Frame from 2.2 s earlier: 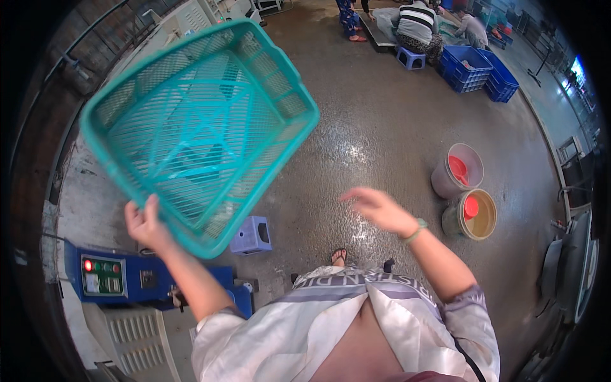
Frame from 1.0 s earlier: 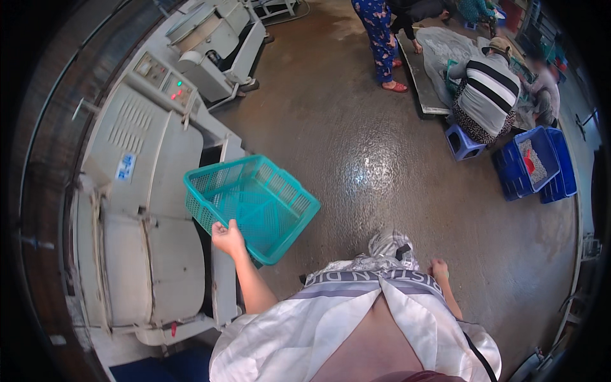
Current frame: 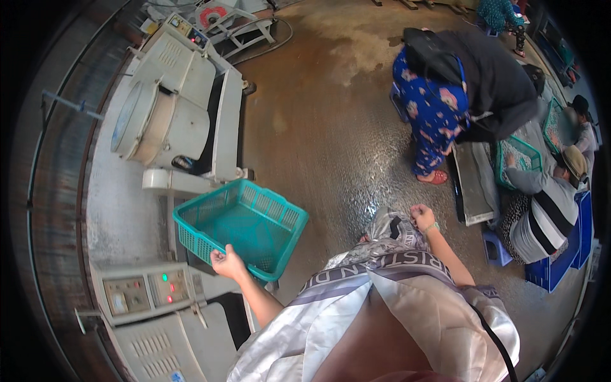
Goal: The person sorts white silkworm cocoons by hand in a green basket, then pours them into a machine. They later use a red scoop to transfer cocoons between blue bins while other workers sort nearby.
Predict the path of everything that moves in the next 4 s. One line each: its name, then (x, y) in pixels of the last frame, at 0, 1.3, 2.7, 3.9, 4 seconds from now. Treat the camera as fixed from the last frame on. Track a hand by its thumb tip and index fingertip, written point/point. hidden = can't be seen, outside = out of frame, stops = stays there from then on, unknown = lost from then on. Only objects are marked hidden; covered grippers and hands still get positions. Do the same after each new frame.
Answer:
green plastic basket: (241, 231) outside outside (439, 48) (439, 50)
left hand: (229, 247)/(224, 253) outside outside (474, 6)/(473, 7) (474, 3)/(473, 5)
right hand: (414, 211)/(413, 208) (398, 108)/(397, 110) (449, 45)/(443, 50) (417, 27)/(416, 30) (417, 28)/(416, 31)

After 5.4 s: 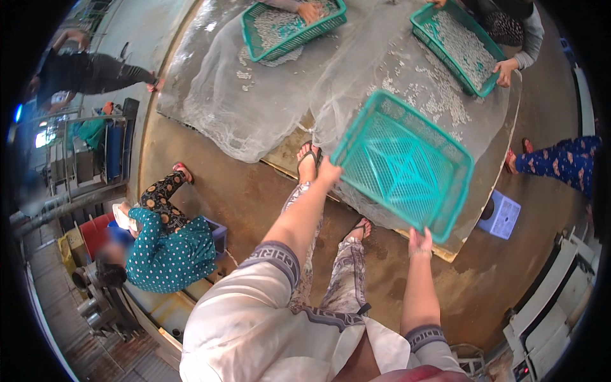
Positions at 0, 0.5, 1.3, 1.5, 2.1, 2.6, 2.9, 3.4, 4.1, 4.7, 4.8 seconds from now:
green plastic basket: (403, 167) (410, 128) stops
left hand: (342, 171)/(333, 159) (342, 146)/(327, 129) (358, 208)/(357, 200) (371, 212)/(370, 205) (466, 258)/(465, 252) (534, 252)/(533, 248) (564, 244)/(565, 241) (581, 175)/(580, 170) (568, 110)/(565, 109) (532, 51)/(529, 53) (523, 24)/(520, 25)
right hand: (427, 229)/(421, 227) (391, 291)/(397, 287) (391, 329)/(394, 325) (393, 332)/(395, 329) (474, 332)/(473, 330) (514, 316)/(511, 317) (544, 286)/(542, 289) (592, 188)/(592, 184) unknown

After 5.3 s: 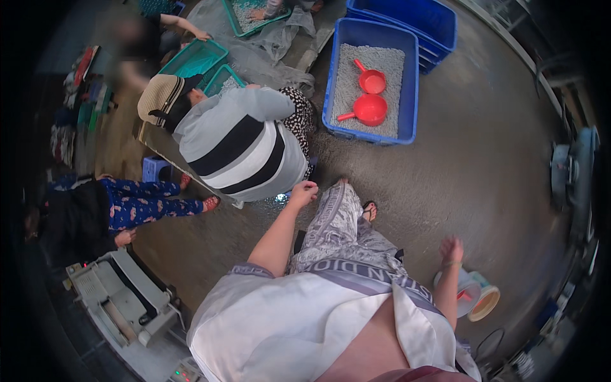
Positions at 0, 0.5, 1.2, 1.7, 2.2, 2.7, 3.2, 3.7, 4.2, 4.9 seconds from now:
red plastic scoop: (369, 110) (369, 110) (372, 110) (370, 98) (364, 107) (358, 107) (373, 109) (384, 85) (285, 33) (277, 17)
left hand: (320, 185)/(318, 183) (368, 117)/(355, 114) (370, 128)/(358, 122) (382, 113)/(362, 101) (380, 123)/(360, 110) (379, 120)/(358, 111) (383, 121)/(364, 118) (384, 105)/(367, 100) (282, 43)/(257, 48) (276, 19)/(254, 10)
right hand: (454, 238)/(453, 234) (402, 102)/(404, 110) (391, 62)/(393, 59) (394, 64)/(396, 54) (393, 77)/(400, 74) (377, 110)/(379, 106) (376, 116)/(377, 113) (415, 79)/(414, 71) (463, 127)/(465, 123) (457, 100)/(457, 91)

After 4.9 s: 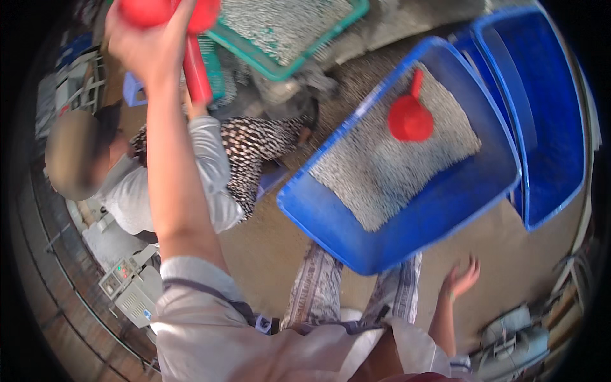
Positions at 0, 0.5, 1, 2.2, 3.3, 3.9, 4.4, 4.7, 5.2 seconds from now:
red plastic scoop: (170, 13) (350, 180) (361, 175) (290, 110) (374, 186) (361, 213) (356, 211) (326, 221) (349, 218)
red plastic scoop: (411, 119) (411, 119) (411, 119) (411, 119) (411, 119) (471, 165) (517, 140) hidden hidden
left hand: outside (362, 199)/(346, 183) (373, 196)/(363, 171) (262, 154)/(238, 107) (356, 204)/(324, 166) (353, 220)/(335, 201) (339, 229)/(325, 211) (306, 237)/(302, 235) (325, 222)/(323, 218)
right hand: (459, 260)/(471, 252) (441, 118)/(446, 98) (411, 155)/(420, 146) (463, 273)/(465, 269) (436, 173)/(454, 163) (484, 189)/(500, 175) (522, 153)/(528, 147) (507, 114)/(512, 103) (479, 87)/(478, 70)

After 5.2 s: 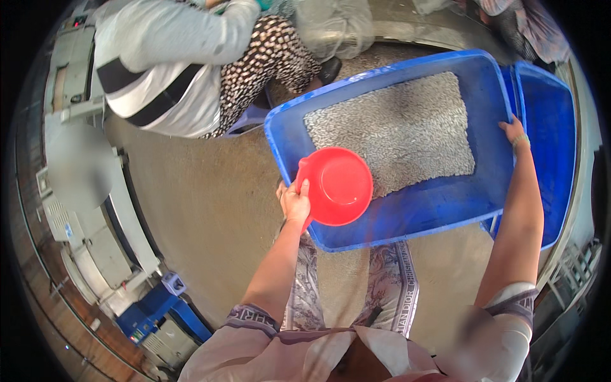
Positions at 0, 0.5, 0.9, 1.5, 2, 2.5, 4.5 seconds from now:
red plastic scoop: (334, 186) (329, 188) (309, 197) (307, 197) (313, 194) (324, 181) (393, 167)
blue bin of cocoons: (391, 148) (396, 161) (384, 182) (366, 188) (368, 180) (384, 151) (394, 147)
left hand: (306, 180)/(304, 176) (298, 187)/(299, 187) (287, 190)/(289, 190) (288, 187)/(290, 185) (288, 188)/(289, 186) (292, 181)/(291, 180) (372, 174)/(404, 154)
right hand: (501, 120)/(504, 109) (522, 145)/(525, 132) (491, 230)/(529, 206) (429, 253)/(498, 242) (525, 183)/(541, 157) (518, 140)/(528, 128) (387, 203)/(409, 196)

